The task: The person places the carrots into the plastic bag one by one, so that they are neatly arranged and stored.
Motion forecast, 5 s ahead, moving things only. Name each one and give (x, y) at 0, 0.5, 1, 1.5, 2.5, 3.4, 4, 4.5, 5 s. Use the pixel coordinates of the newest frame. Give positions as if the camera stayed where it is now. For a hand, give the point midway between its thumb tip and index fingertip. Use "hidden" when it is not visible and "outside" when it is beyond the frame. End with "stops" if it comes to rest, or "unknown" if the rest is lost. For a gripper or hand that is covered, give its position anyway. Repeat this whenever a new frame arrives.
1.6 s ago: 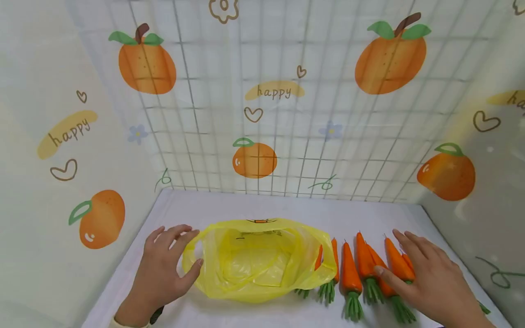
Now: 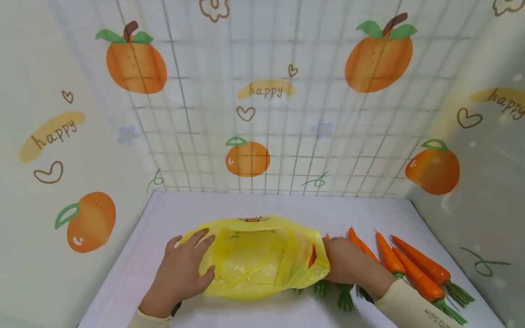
orange toy carrot with green leaves: (326, 255) (326, 252) (326, 252) (328, 252) (340, 252) (340, 249) (342, 250) (341, 248) (335, 241)
left hand: (233, 247) (235, 246) (232, 246) (232, 245) (232, 247) (220, 231) (226, 239) (225, 234) (227, 235)
right hand: (327, 261) (325, 262) (326, 262) (331, 252) (349, 246) (350, 243) (352, 243) (352, 240) (346, 231)

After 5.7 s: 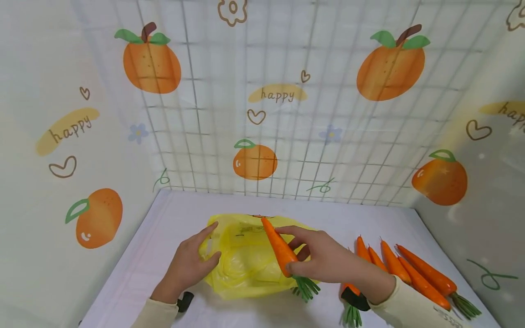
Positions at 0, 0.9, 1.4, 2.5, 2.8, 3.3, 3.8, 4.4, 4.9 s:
yellow plastic bag: (256, 258) (266, 266) (262, 268) (267, 255) stops
orange toy carrot with green leaves: (283, 253) (243, 252) (234, 249) (226, 249) (226, 248) (230, 249) (225, 248) stops
right hand: (295, 245) (256, 241) (249, 238) (245, 244) (246, 242) (250, 243) (246, 252) (247, 245) (249, 245)

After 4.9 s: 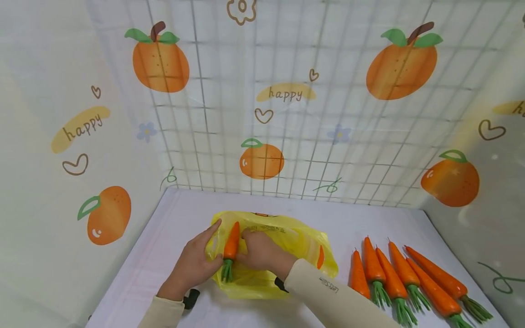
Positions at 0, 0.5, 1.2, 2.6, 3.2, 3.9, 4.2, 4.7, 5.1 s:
orange toy carrot with green leaves: (320, 260) (320, 260) (320, 260) (314, 260) (316, 260) (320, 261) (321, 260) (325, 256) (338, 251)
right hand: (256, 244) (275, 244) (341, 222) (326, 255) (323, 258) (324, 262) (325, 260) (340, 253) (349, 248)

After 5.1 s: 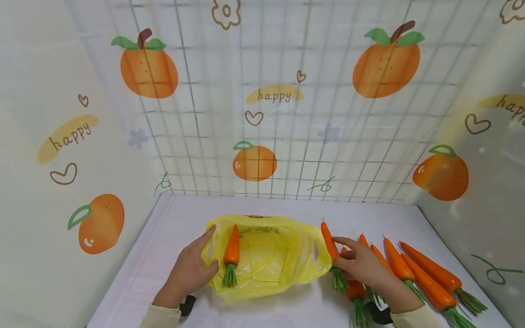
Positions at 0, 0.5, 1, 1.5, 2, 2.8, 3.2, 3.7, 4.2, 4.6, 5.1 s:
yellow plastic bag: (266, 258) (266, 258) (266, 258) (265, 258) (264, 258) (258, 265) (259, 265) (266, 265) (267, 266) stops
orange toy carrot with green leaves: (332, 250) (340, 247) (343, 236) (323, 232) (297, 245) (259, 247) (255, 247) (251, 247) (243, 249) (240, 250) (236, 251)
right hand: (343, 246) (355, 239) (359, 227) (340, 223) (311, 235) (274, 244) (271, 245) (267, 238) (259, 242) (263, 247) (262, 246)

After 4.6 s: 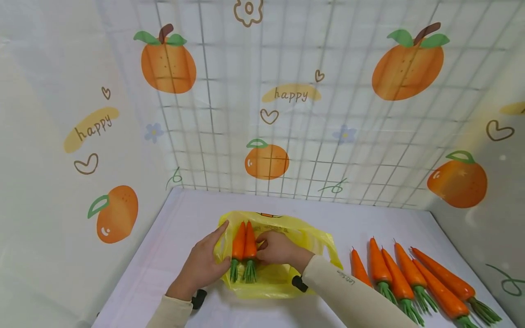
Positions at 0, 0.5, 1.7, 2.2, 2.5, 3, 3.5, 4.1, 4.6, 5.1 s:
yellow plastic bag: (277, 266) (275, 267) hidden (275, 265) (274, 264) (270, 255) (273, 253) stops
right hand: (273, 246) (272, 244) (268, 245) (270, 245) (270, 245) (290, 236) (334, 234) (368, 252) (369, 265) (369, 268)

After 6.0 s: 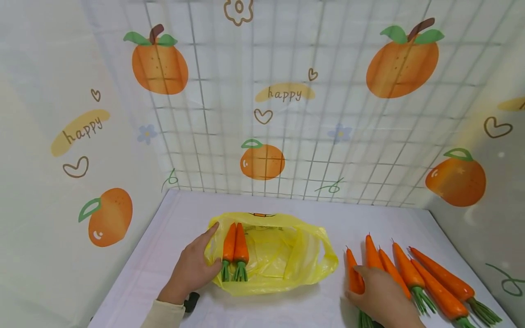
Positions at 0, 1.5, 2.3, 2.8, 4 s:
orange toy carrot with green leaves: (354, 277) (352, 275) (351, 267) (348, 255) (254, 255)
right hand: (361, 281) (359, 266) (363, 252) (370, 240) (287, 240)

